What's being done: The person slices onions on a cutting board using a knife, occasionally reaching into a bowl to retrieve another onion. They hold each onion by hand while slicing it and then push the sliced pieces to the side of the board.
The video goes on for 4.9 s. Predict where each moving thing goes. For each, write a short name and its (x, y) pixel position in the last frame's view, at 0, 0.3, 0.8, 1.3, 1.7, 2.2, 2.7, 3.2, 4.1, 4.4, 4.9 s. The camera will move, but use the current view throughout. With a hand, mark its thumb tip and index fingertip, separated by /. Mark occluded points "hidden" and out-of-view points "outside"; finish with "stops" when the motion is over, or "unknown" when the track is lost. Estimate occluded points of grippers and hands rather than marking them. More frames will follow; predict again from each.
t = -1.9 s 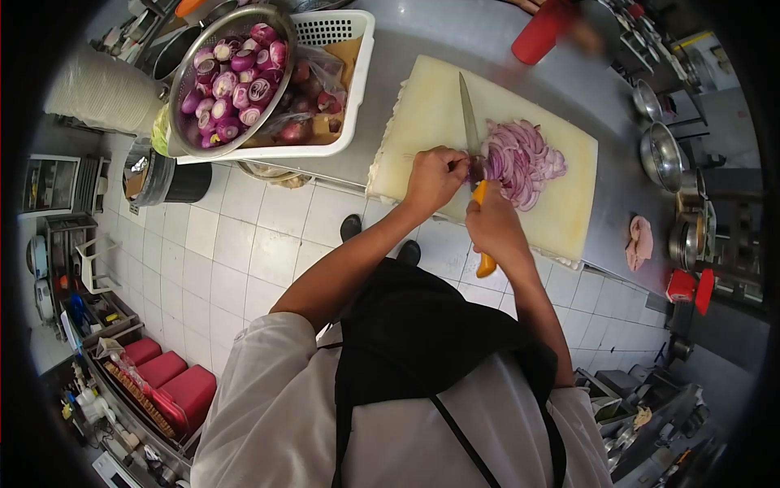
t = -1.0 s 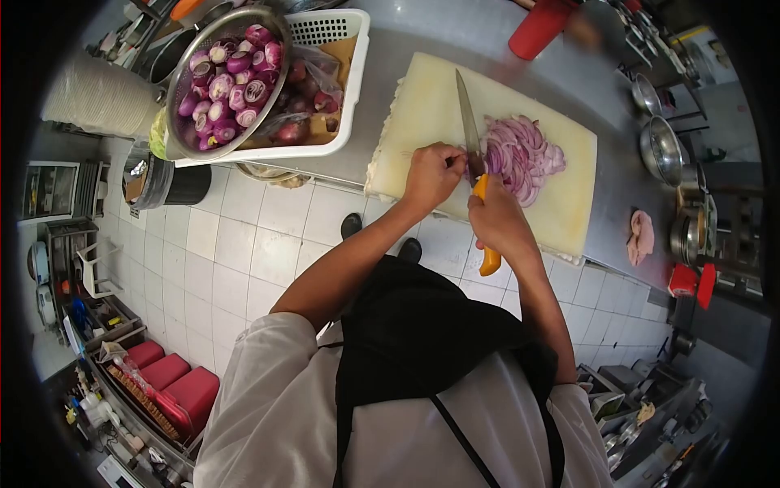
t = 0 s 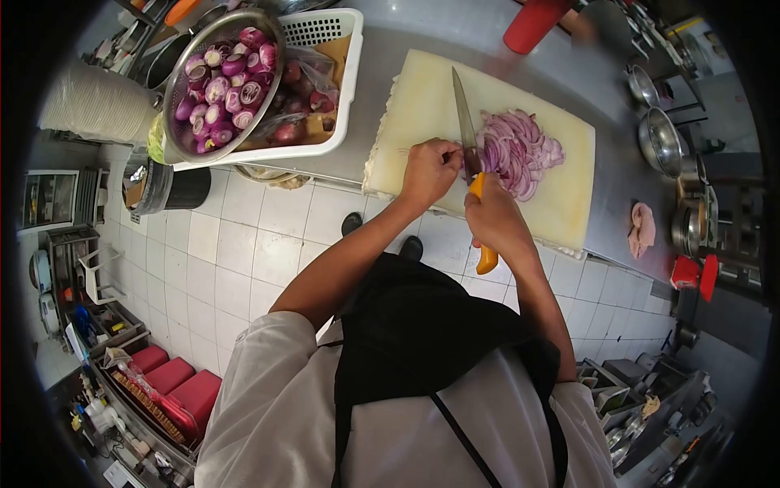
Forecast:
yellow-handled chef's knife: (473, 163) (470, 160) (492, 136) (484, 173) (485, 170) (483, 167) (485, 158) (467, 152) (453, 143) (465, 149) (505, 170)
peeled purple onion: hidden hidden hidden hidden (180, 108) (180, 113) (433, 141) (441, 135) (442, 136) (444, 129) (450, 139)
purple onion half: hidden hidden hidden hidden hidden hidden hidden hidden hidden (428, 112) (420, 97)
left hand: (458, 153)/(459, 151) (459, 154)/(460, 153) (463, 161)/(463, 155) (244, 101)/(231, 89) (191, 107)/(175, 98) (184, 109)/(184, 92) (436, 149)/(428, 125) (437, 132)/(432, 117) (442, 150)/(437, 126) (429, 122)/(429, 103) (446, 148)/(459, 138)
right hand: (471, 196)/(480, 193) (467, 194)/(477, 189) (485, 170)/(489, 168) (485, 204)/(491, 201) (488, 201)/(494, 193) (485, 204)/(493, 194) (484, 188)/(495, 184) (467, 184)/(481, 179) (450, 174)/(464, 166) (467, 181)/(475, 177) (498, 201)/(503, 205)

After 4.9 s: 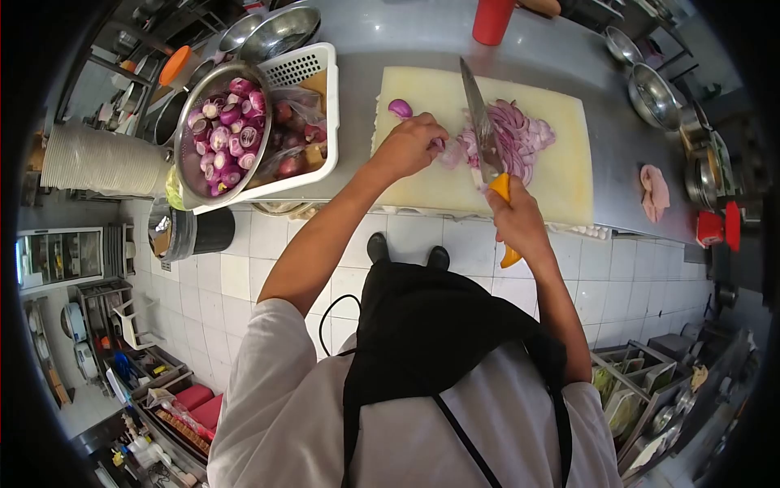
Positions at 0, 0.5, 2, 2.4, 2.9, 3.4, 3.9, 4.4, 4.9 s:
yellow-handled chef's knife: (490, 160) (445, 168) (481, 163) (456, 163) (447, 173) (482, 167) (462, 159) (454, 149) (454, 147)
peeled purple onion: (436, 143) (382, 176) hidden (421, 157) (410, 157) (437, 155) (442, 154) stops
left hand: (434, 152)/(444, 140) (385, 181)/(386, 168) (447, 144)/(443, 140) (428, 168)/(421, 138) (414, 167)/(412, 146) (441, 163)/(439, 145) (442, 157)/(439, 145) stops
right hand: (489, 192)/(496, 195) (444, 198)/(454, 203) (482, 188)/(492, 183) (458, 195)/(469, 186) (449, 204)/(461, 198) (484, 194)/(495, 186) (465, 184)/(476, 182) (454, 175)/(466, 167) (454, 173)/(465, 163)

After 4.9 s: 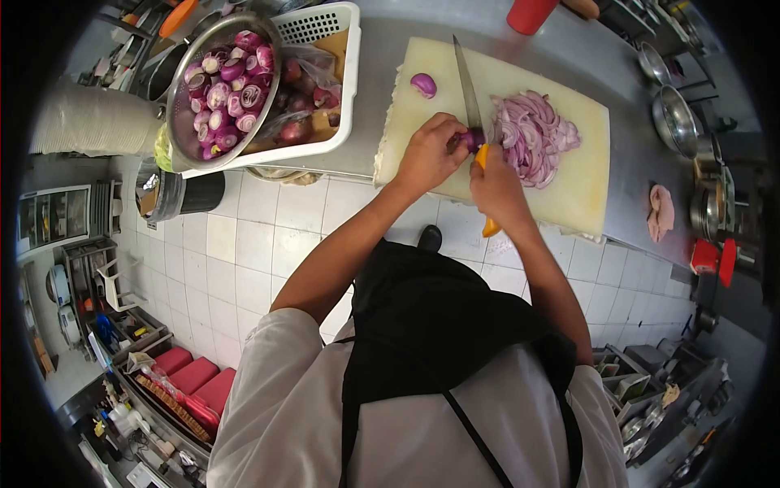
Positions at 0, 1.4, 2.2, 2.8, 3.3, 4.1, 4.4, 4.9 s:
yellow-handled chef's knife: (478, 134) (478, 137) (480, 146) (497, 140) (490, 150) (484, 137) (487, 152) (487, 149)
right hand: (474, 161)/(486, 153) (478, 169)/(489, 161) (477, 175)/(488, 170) (496, 169)/(506, 161) (488, 179)/(496, 175) (483, 167)/(492, 164) (484, 182)/(495, 179) (487, 179)/(496, 175)

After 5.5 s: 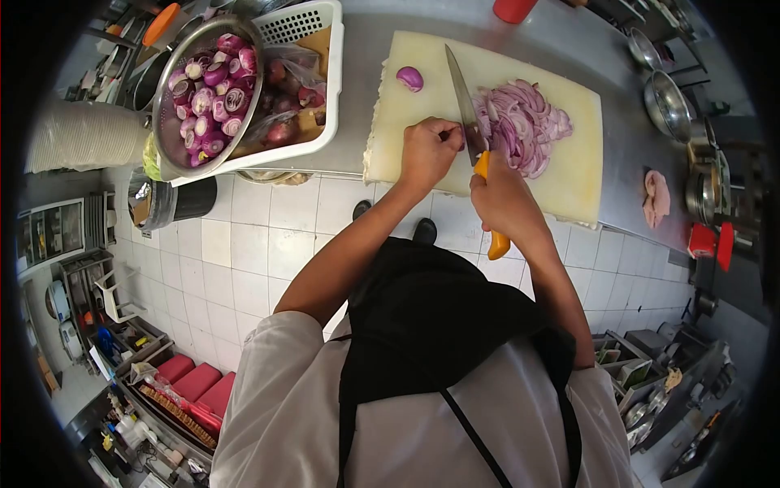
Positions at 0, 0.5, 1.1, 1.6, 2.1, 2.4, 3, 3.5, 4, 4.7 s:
yellow-handled chef's knife: (477, 145) (475, 135) (466, 128) (475, 146) (465, 134) (485, 120) (484, 144) (477, 142) (466, 131) (465, 118)
purple onion half: (409, 78) (409, 78) (409, 78) (409, 78) (409, 78) (409, 78) (432, 110) (449, 122) stops
left hand: (460, 130)/(458, 127) (459, 131)/(458, 128) (457, 129)/(455, 126) (458, 130)/(457, 128) (457, 128)/(455, 125) (463, 129)/(460, 124) (436, 114)/(438, 102) (450, 129)/(448, 115) stops
right hand: (477, 177)/(487, 172) (476, 168)/(486, 162) (465, 162)/(476, 154) (477, 182)/(486, 174) (463, 164)/(474, 152) (480, 150)/(490, 145) (482, 173)/(491, 169) (480, 172)/(489, 172) (465, 161)/(478, 155) (467, 147)/(475, 142)

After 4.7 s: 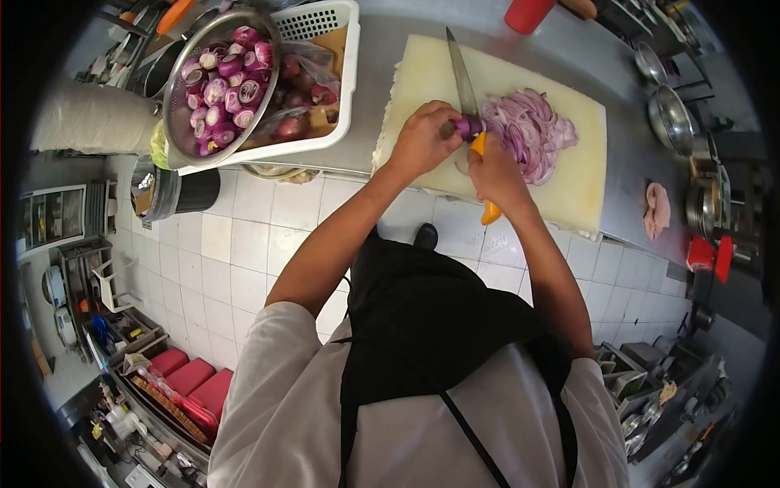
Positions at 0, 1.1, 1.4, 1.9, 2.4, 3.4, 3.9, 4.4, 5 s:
yellow-handled chef's knife: (474, 123) (474, 121) (475, 131) (478, 132) (477, 123) (479, 140) stops
right hand: (475, 152)/(482, 147) (474, 147)/(485, 139) (474, 163)/(485, 155) (480, 159)/(490, 155) (480, 153)/(491, 146) (479, 169)/(488, 167) stops

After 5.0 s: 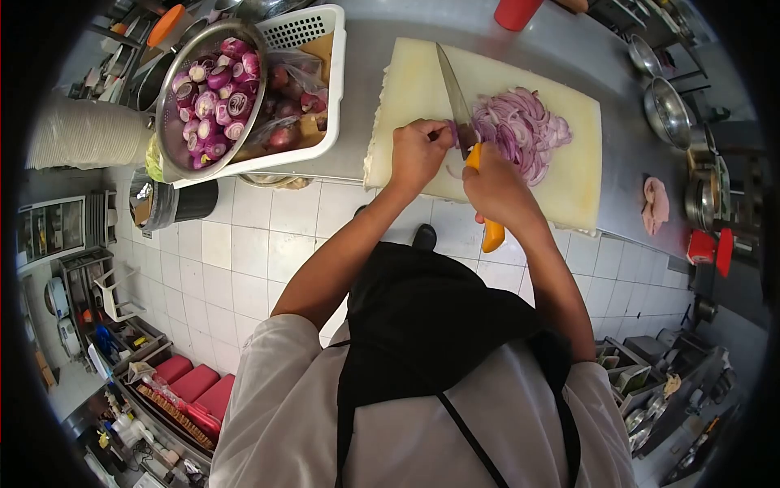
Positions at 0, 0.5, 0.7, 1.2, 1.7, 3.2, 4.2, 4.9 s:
yellow-handled chef's knife: (468, 140) (467, 135) (465, 144) (468, 140) (464, 148) (475, 142) (473, 132) (482, 154)
dark red peeled onion: hidden hidden hidden hidden hidden hidden (220, 32) (435, 129)
left hand: (447, 130)/(448, 128) (447, 131)/(447, 130) (447, 129)/(447, 127) (447, 130)/(448, 130) (447, 130)/(447, 128) (207, 111)/(187, 101) (228, 39)/(222, 23) (437, 125)/(425, 111)
right hand: (469, 172)/(480, 166) (468, 166)/(480, 160) (466, 173)/(475, 169) (472, 172)/(481, 162) (464, 178)/(474, 174) (476, 168)/(485, 168) (473, 166)/(484, 165) (484, 187)/(496, 181)

